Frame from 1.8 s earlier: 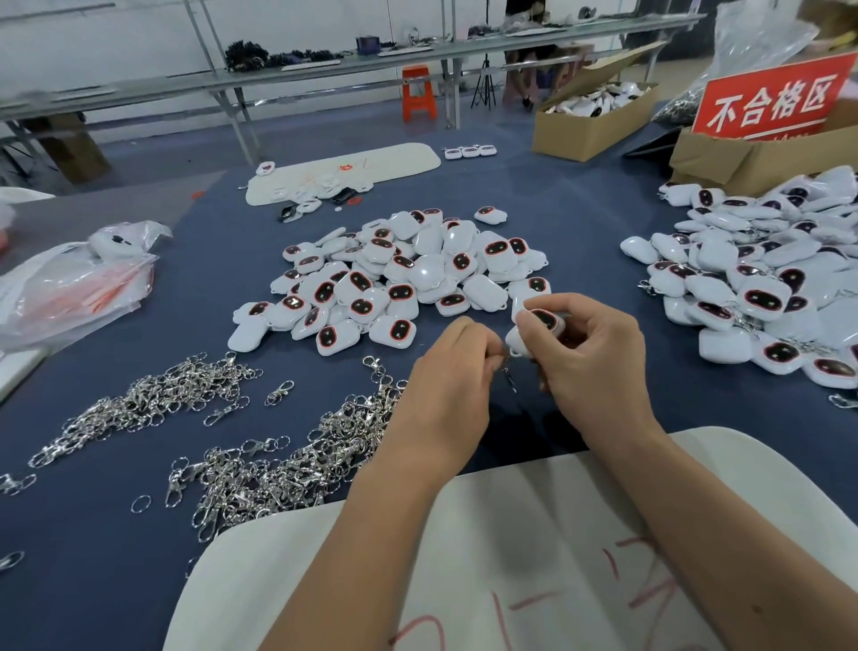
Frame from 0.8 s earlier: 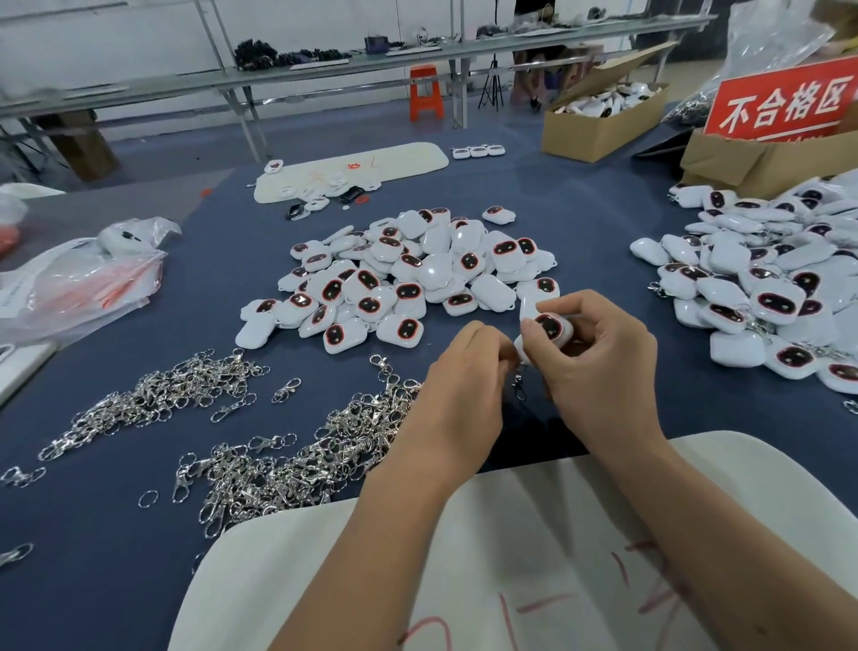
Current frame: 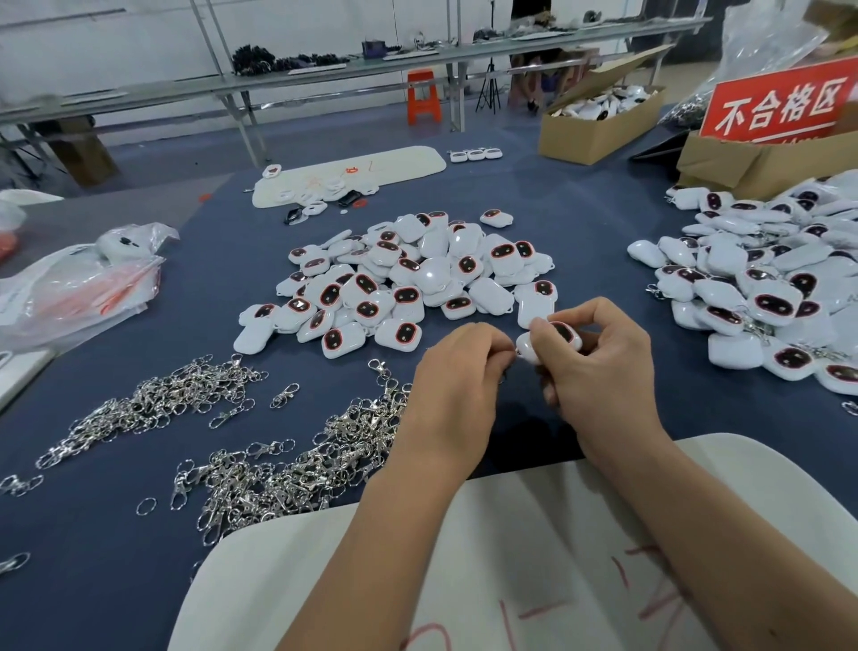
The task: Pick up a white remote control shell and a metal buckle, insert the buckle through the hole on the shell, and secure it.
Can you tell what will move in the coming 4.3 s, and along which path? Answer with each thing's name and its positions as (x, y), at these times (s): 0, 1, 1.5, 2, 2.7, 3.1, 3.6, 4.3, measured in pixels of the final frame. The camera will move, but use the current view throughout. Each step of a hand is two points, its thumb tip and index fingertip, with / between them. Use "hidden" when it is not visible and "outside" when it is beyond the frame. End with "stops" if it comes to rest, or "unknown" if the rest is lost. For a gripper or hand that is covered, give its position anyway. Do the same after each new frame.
metal buckle: (505, 373) (489, 391) (496, 378) (482, 374) (495, 366) stops
left hand: (503, 351)/(509, 355) (486, 361)/(500, 371) (487, 357)/(495, 358) (473, 346)/(486, 354) (475, 343)/(498, 352) (480, 347)/(492, 349) (478, 349)/(493, 352) (464, 355)/(484, 358)
right hand: (539, 318)/(552, 329) (519, 320)/(532, 324) (542, 318)/(539, 327) (504, 346)/(493, 353) (493, 344)/(500, 353) (497, 343)/(493, 355) (500, 344)/(500, 362) (536, 327)/(536, 307)

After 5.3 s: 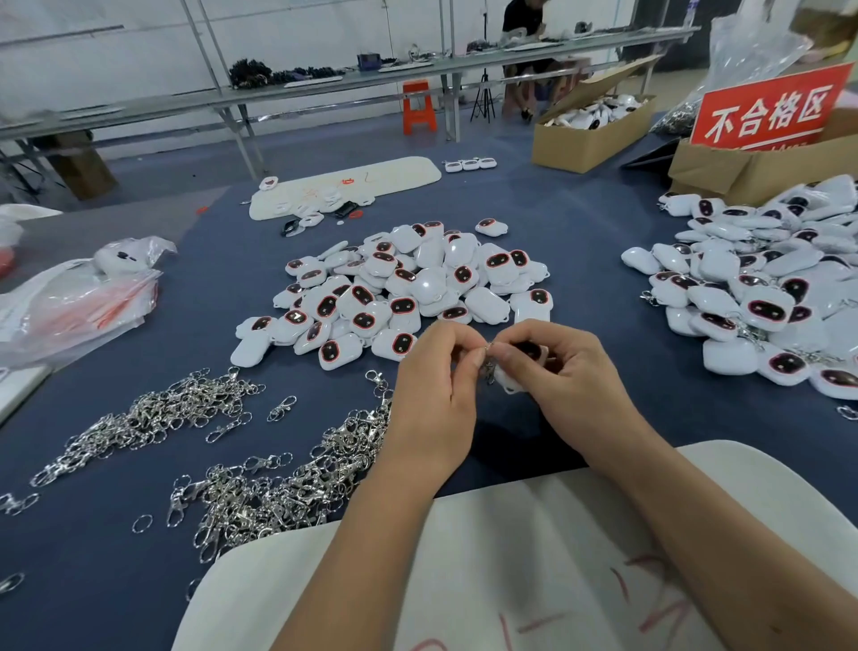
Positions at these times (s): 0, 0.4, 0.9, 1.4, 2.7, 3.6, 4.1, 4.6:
white remote control shell: (517, 365) (526, 353) (531, 349) (523, 350) (530, 347) (516, 349) (527, 333) (519, 340)
left hand: (474, 346)/(486, 354) (470, 354)/(484, 361) (475, 342)/(492, 355) (475, 348)/(485, 359) (481, 368)/(496, 367) (466, 366)/(480, 371) (490, 351)/(486, 343) (467, 357)/(486, 360)
right hand: (493, 346)/(487, 361) (498, 352)/(499, 363) (503, 342)/(503, 356) (516, 334)/(501, 334) (519, 342)/(531, 333) (491, 353)/(522, 339) (516, 323)/(528, 322) (497, 349)/(519, 332)

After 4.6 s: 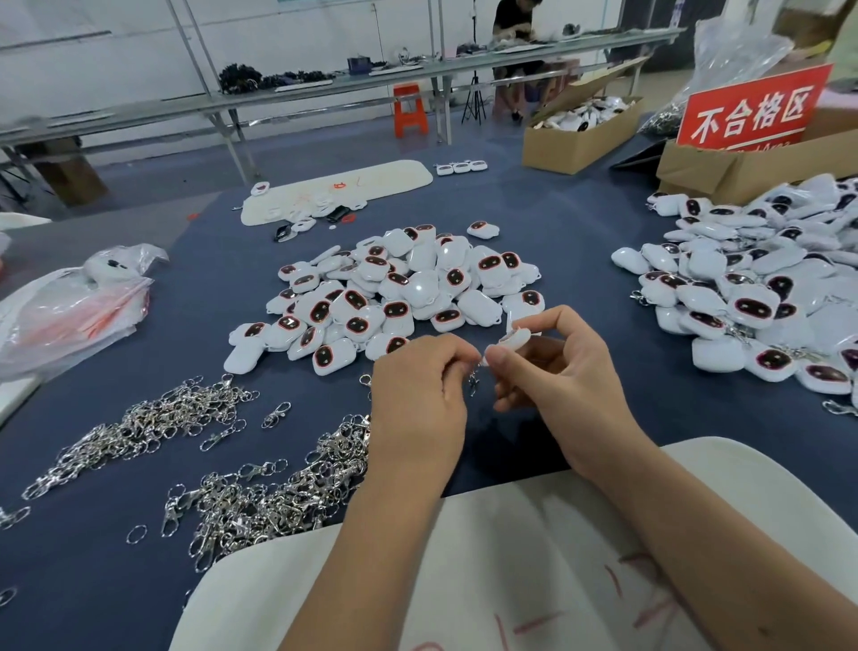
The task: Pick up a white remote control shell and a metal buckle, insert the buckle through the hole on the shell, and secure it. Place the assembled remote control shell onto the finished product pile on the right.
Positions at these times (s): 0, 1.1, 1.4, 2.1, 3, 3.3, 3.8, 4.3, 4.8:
white remote control shell: (511, 342) (513, 337) (512, 333) (505, 334) (683, 302) (662, 309) (630, 320) stops
metal buckle: (473, 380) (457, 365) (469, 354) (447, 360) (624, 311) hidden hidden hidden hidden
white remote control shell: (520, 317) (520, 317) (520, 317) (520, 317) (520, 317) (517, 330) (511, 352) (515, 365) (506, 374)
metal buckle: hidden hidden hidden hidden hidden hidden hidden (424, 375) (452, 358)
left hand: (460, 360)/(479, 362) (475, 370)/(489, 362) (479, 360)/(480, 348) (466, 357)/(467, 346) (608, 326)/(625, 300) (558, 337)/(576, 321) (440, 367)/(422, 336) (414, 382)/(426, 370) (459, 359)/(444, 334)
right hand: (489, 351)/(511, 334) (497, 336)/(518, 336) (508, 329)/(516, 323) (500, 336)/(513, 326) (668, 290)/(705, 290) (614, 311)/(652, 265) (507, 360)/(507, 338) (476, 342)/(509, 375) (467, 372)/(452, 346)

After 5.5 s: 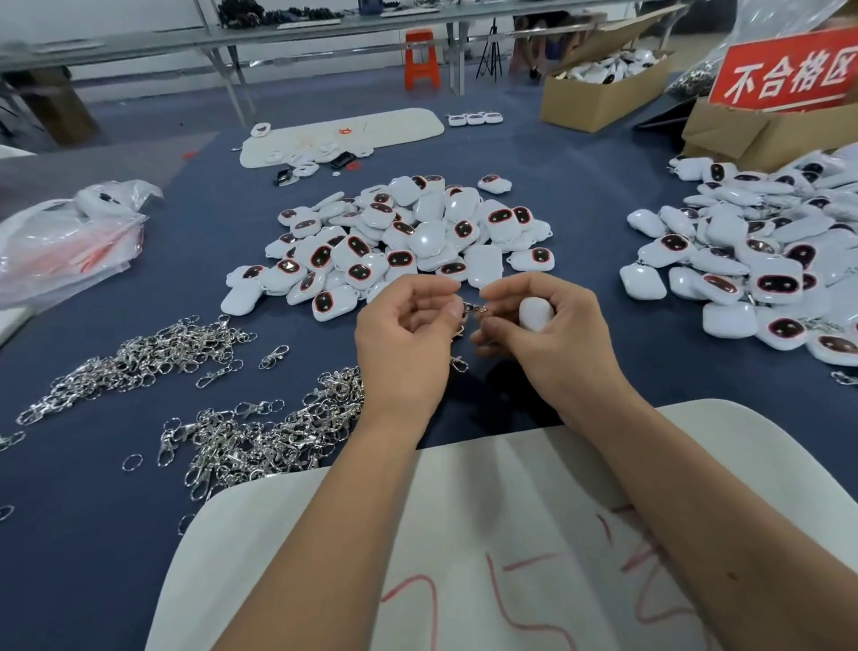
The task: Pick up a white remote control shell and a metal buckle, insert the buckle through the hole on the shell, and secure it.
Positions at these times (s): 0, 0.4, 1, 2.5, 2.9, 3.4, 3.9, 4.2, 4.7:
white remote control shell: (535, 313) (551, 307) (535, 312) (542, 305) (543, 306) (538, 311) (539, 314) (531, 303) (521, 293)
metal buckle: (471, 309) (484, 316) (480, 325) (486, 301) (491, 316) (480, 316) (480, 320) (490, 325) (499, 344)
left hand: (452, 307)/(454, 291) (470, 317)/(481, 310) (469, 311)/(472, 314) (471, 298)/(481, 305) (474, 301)/(487, 306) (463, 298)/(475, 306) (465, 296)/(473, 310) (464, 308)/(473, 320) (485, 325)/(496, 335)
right hand: (484, 320)/(486, 299) (503, 311)/(507, 292) (489, 305)/(487, 291) (491, 295)/(486, 301) (494, 295)/(487, 302) (486, 303)/(483, 305) (486, 307)/(482, 313) (521, 302)/(503, 266) (513, 288)/(519, 275)

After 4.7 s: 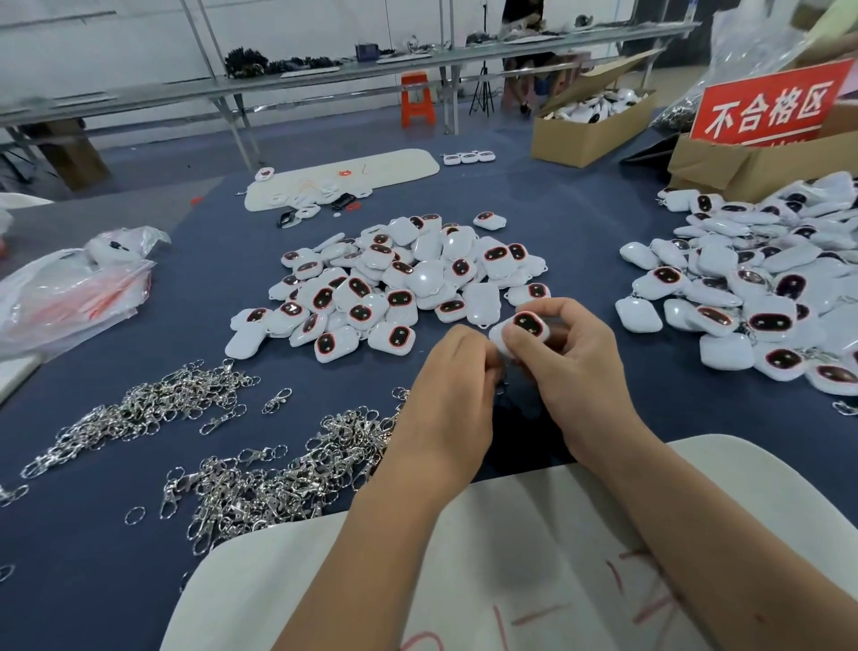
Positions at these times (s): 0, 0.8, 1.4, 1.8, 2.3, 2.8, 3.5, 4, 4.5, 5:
metal buckle: (499, 383) (503, 385) (497, 380) (494, 377) (485, 372) (479, 385) (452, 367) (466, 350) (466, 366) (476, 350)
left hand: (485, 365)/(496, 375) (479, 369)/(493, 370) (477, 374)/(491, 380) (479, 348)/(490, 361) (476, 354)/(487, 358) (457, 366)/(473, 373) (487, 356)/(488, 347) (461, 342)/(463, 337) (451, 351)/(470, 351) (468, 339)/(470, 335)
right hand: (510, 327)/(515, 314) (513, 338)/(513, 325) (513, 334)/(520, 329) (518, 332)/(529, 327) (515, 331)/(534, 330) (492, 333)/(534, 337) (510, 315)/(528, 324) (492, 337)/(494, 321) (490, 337)/(500, 337) (500, 329)/(499, 314)

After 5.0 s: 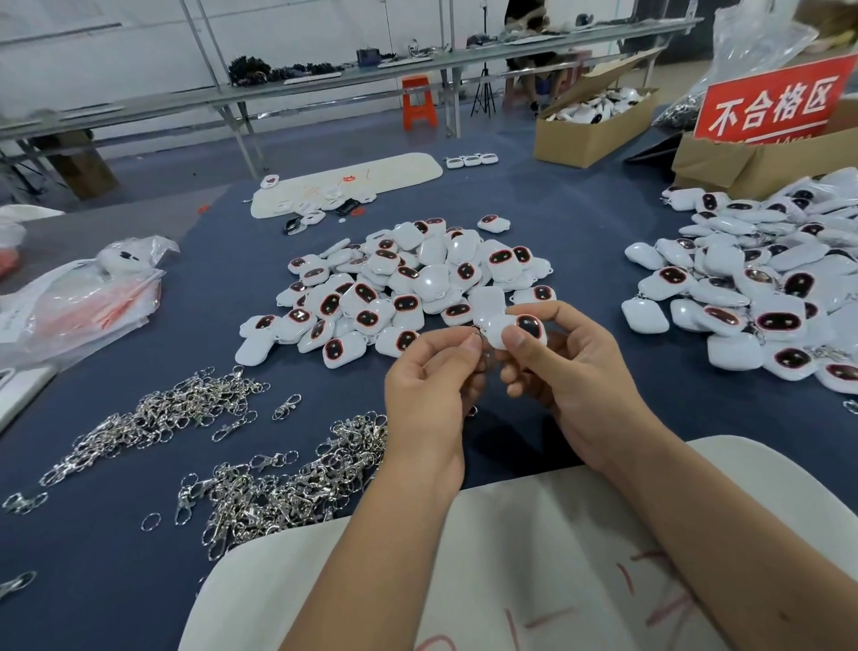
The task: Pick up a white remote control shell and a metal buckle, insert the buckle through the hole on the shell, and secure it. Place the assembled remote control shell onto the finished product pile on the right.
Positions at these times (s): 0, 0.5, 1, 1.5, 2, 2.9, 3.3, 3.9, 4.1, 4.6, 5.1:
white remote control shell: (515, 332) (513, 339) (517, 330) (508, 335) (507, 336) (545, 329) hidden hidden hidden hidden hidden
metal buckle: (483, 354) (473, 350) (484, 345) (478, 336) (474, 338) (505, 353) hidden hidden hidden hidden hidden
white remote control shell: (487, 303) (487, 303) (487, 303) (487, 303) (487, 303) (487, 303) (487, 303) (487, 303) (487, 303) (484, 308) (540, 375)
metal buckle: hidden hidden hidden hidden hidden hidden (456, 383) (456, 383) (456, 383) (455, 389) (439, 378)
left hand: (474, 343)/(477, 339) (460, 345)/(471, 348) (477, 346)/(480, 340) (476, 343)/(477, 341) (468, 343)/(467, 337) (518, 350)/(524, 335) (607, 296)/(633, 297) (470, 358)/(448, 341) (474, 386)/(446, 375) (442, 359)/(450, 364) (476, 354)/(479, 358)
right hand: (507, 334)/(505, 318) (507, 331)/(501, 330) (516, 326)/(506, 316) (507, 333)/(498, 319) (513, 330)/(498, 323) (557, 296)/(562, 314) (681, 293)/(754, 276) (489, 372)/(472, 318) (491, 370)/(488, 324) (480, 350)/(463, 310) (515, 347)/(522, 376)

